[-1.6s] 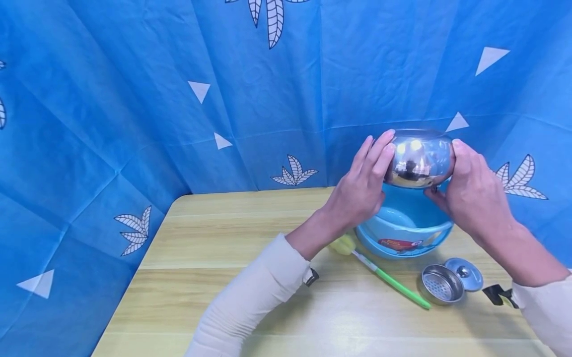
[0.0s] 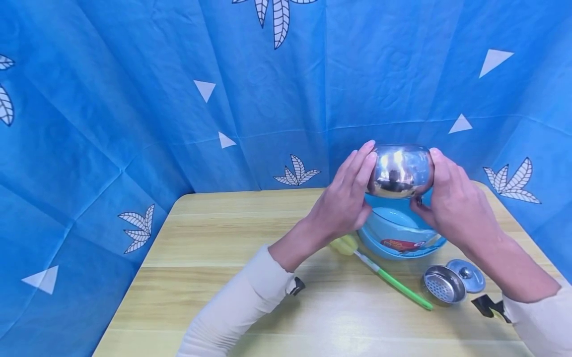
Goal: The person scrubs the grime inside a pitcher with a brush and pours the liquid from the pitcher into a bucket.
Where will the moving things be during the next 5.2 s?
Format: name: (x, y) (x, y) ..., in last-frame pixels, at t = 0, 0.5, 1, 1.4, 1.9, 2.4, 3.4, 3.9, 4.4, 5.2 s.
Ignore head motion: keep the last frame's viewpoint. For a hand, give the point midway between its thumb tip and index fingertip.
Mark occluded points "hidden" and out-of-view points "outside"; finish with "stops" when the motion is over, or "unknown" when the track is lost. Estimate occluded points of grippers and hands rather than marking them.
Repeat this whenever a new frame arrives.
round stainless steel pitcher: (399, 172) (392, 177) (379, 184) (365, 190) (347, 202) (335, 211) (319, 234) (316, 247) (314, 256) (314, 266)
left hand: (368, 178) (361, 181) (347, 190) (333, 197) (318, 210) (306, 219) (293, 238) (293, 245) (291, 247) (294, 252)
right hand: (421, 181) (415, 180) (403, 189) (389, 194) (372, 207) (358, 217) (339, 236) (334, 245) (332, 248) (325, 254)

